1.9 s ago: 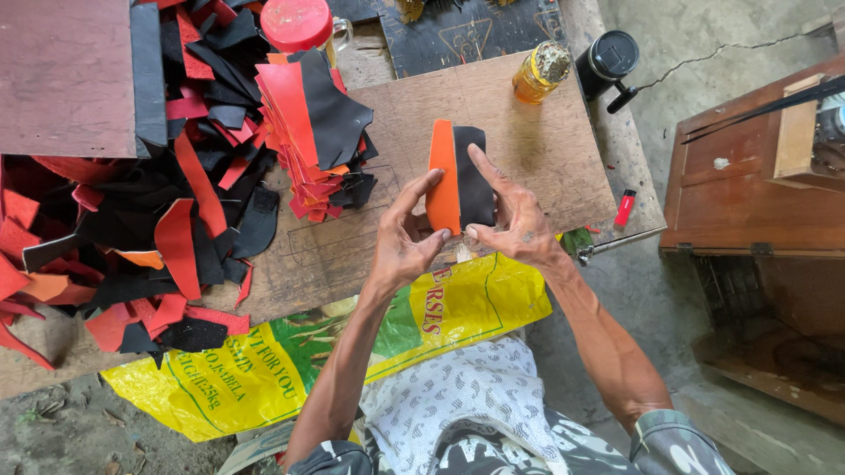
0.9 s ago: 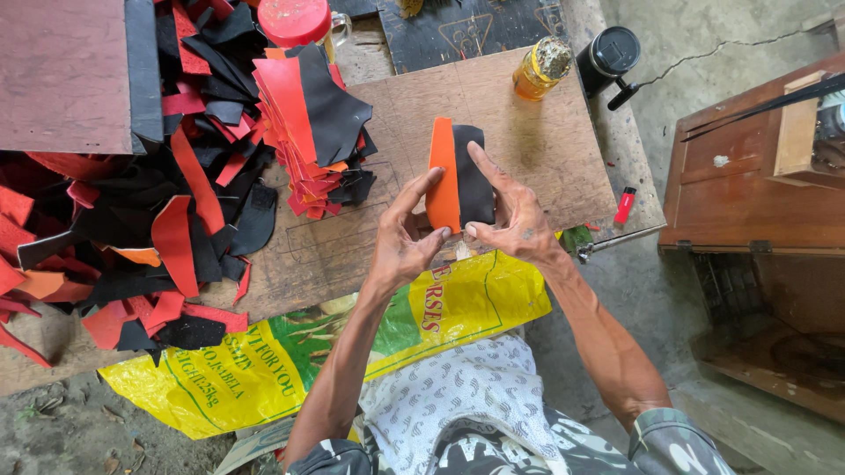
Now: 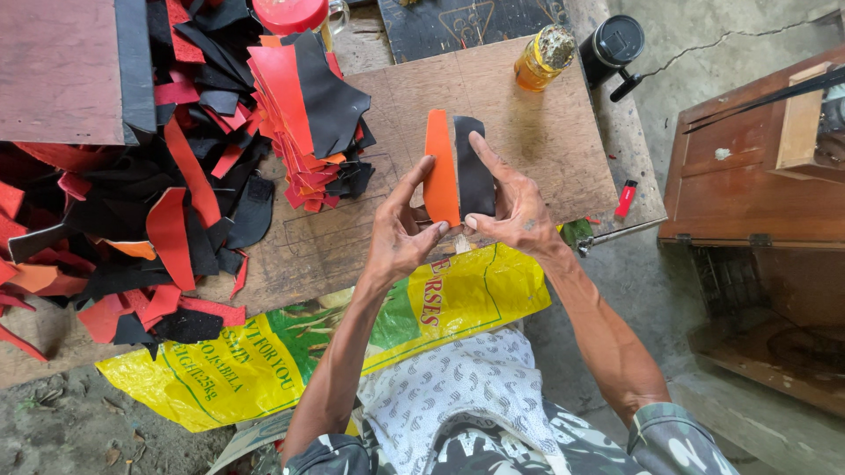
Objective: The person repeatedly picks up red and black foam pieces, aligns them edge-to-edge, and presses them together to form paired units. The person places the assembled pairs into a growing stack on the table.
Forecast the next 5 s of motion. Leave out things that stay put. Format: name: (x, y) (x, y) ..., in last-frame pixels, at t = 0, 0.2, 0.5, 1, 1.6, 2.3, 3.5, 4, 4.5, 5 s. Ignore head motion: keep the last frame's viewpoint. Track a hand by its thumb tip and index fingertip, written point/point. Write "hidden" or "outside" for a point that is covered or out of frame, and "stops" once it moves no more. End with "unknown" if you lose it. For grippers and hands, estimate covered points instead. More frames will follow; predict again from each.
orange foam strip: (441, 169) (441, 170) (440, 171) (440, 175) (439, 176) (435, 180) (434, 183) (432, 187) (432, 196) (432, 198)
broad black foam piece: (474, 168) (474, 169) (474, 171) (471, 178) (471, 179) (468, 180) (465, 185) (466, 191) stops
left hand: (446, 227)/(428, 156) (446, 227)/(427, 157) (446, 229)/(430, 161) (449, 229)/(440, 173) (448, 230)/(441, 175) (444, 220)/(435, 179) (447, 222)/(436, 184) stops
right hand: (473, 224)/(472, 137) (472, 225)/(472, 140) (472, 224)/(473, 143) (469, 225)/(467, 150) (470, 224)/(469, 152) (464, 226)/(468, 153) (458, 230)/(461, 164) (456, 221)/(454, 187) stops

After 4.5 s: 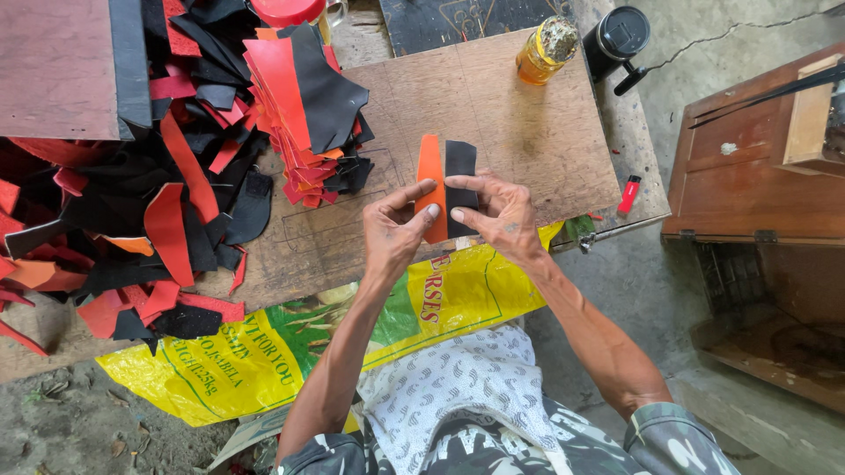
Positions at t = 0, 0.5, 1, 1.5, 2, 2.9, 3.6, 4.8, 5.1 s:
orange foam strip: (430, 189) (431, 191) (432, 194) (432, 196) (432, 200) (435, 210) (434, 215) (432, 224) (434, 229)
broad black foam piece: (461, 190) (464, 190) (465, 195) (462, 199) (462, 203) (464, 213) (462, 217) (461, 226) (462, 231)

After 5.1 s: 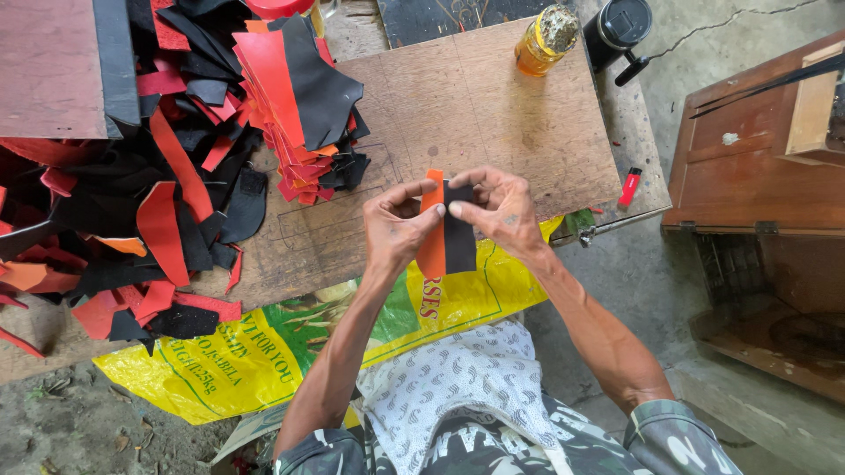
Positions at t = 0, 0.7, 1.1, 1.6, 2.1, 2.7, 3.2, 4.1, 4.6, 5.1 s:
orange foam strip: (432, 224) (429, 221) (430, 222) (429, 222) (427, 222) (426, 221) (421, 223) (415, 214) (396, 205) (379, 211)
broad black foam piece: (459, 227) (455, 222) (455, 224) (456, 225) (454, 225) (454, 224) (450, 227) (444, 216) (424, 202) (413, 202)
left hand: (440, 208)/(432, 181) (433, 200)/(429, 177) (436, 201)/(430, 180) (430, 195)/(419, 176) (430, 197)/(420, 181) (426, 195)/(416, 174) (421, 196)/(410, 173) (413, 198)/(405, 179) (390, 200)/(380, 177) (382, 218)/(366, 194)
right hand: (454, 209)/(453, 185) (455, 201)/(454, 182) (454, 203)/(453, 184) (453, 198)/(451, 187) (451, 198)/(450, 190) (451, 197)/(439, 192) (447, 206)/(437, 201) (436, 210)/(423, 203) (422, 209)/(410, 204) (401, 225)/(398, 220)

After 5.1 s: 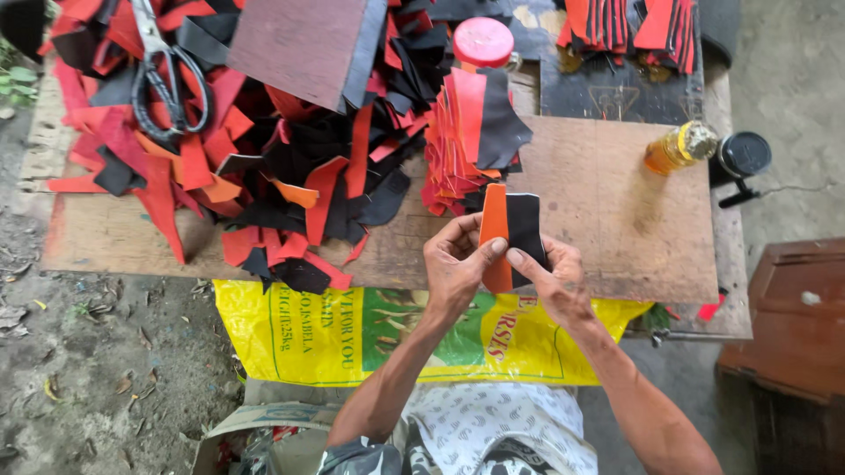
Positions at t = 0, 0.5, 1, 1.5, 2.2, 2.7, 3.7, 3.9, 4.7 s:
orange foam strip: (495, 237) (487, 231) (502, 162) (482, 126) stops
broad black foam piece: (526, 240) (519, 228) (545, 165) (512, 132) stops
pointed red foam piece: (574, 24) (574, 24) (574, 24) (574, 24) (574, 24) (583, 23) (582, 163) (563, 192) (540, 228)
notched black foam piece: hidden hidden hidden hidden hidden (602, 18) (614, 162) (593, 193) (635, 236)
left hand: (502, 243)/(492, 219) (505, 235)/(494, 203) (518, 163)/(511, 128) (498, 130)/(484, 56) (569, 90)/(575, 71) (571, 24)/(567, 40) (600, 178)/(596, 185) (577, 213)/(575, 220) (542, 243)/(536, 208)
right hand: (513, 256)/(507, 251) (513, 268)/(509, 272) (557, 252)/(551, 215) (586, 243)/(582, 219) (627, 103)/(651, 57) (597, 103)/(605, 56) (609, 197)/(640, 151) (609, 230)/(606, 186) (641, 249)/(682, 225)

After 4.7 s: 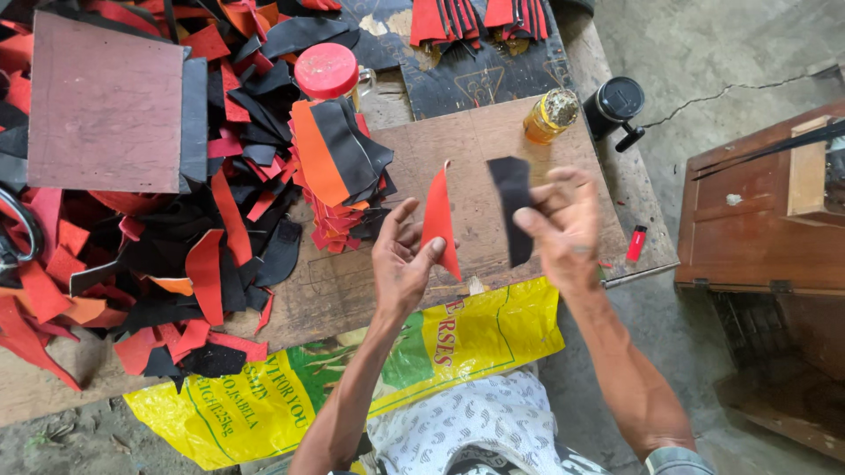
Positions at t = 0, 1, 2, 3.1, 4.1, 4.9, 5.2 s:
notched black foam piece: (515, 207) (474, 216) (469, 205) stops
left hand: (437, 240)/(422, 207) (445, 246)/(443, 198) (448, 263)/(439, 196) stops
right hand: (524, 218)/(552, 183) (478, 250)/(477, 198) (471, 255)/(473, 197) (467, 255)/(468, 201) (465, 262)/(459, 218) stops

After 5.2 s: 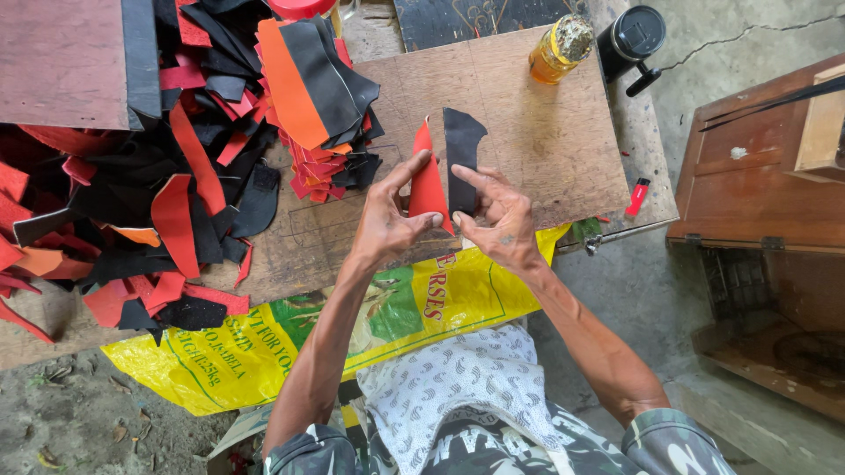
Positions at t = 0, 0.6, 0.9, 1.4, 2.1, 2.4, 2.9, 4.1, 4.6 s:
pointed red foam piece: (428, 182) (427, 186) (428, 189) (428, 197) (429, 203) (430, 204) (428, 214) stops
notched black foam piece: (462, 160) (459, 166) (460, 169) (458, 177) (463, 186) (461, 189) (453, 203) stops
left hand: (442, 221)/(429, 150) (436, 213)/(427, 153) (437, 217)/(430, 158) (436, 220)/(435, 173) (436, 222)/(436, 184) (435, 223)/(435, 186) (439, 231)/(437, 180) (431, 222)/(433, 179) (433, 225)/(430, 182)
right hand: (458, 221)/(457, 171) (456, 227)/(452, 178) (457, 230)/(453, 183) (458, 227)/(453, 191) stops

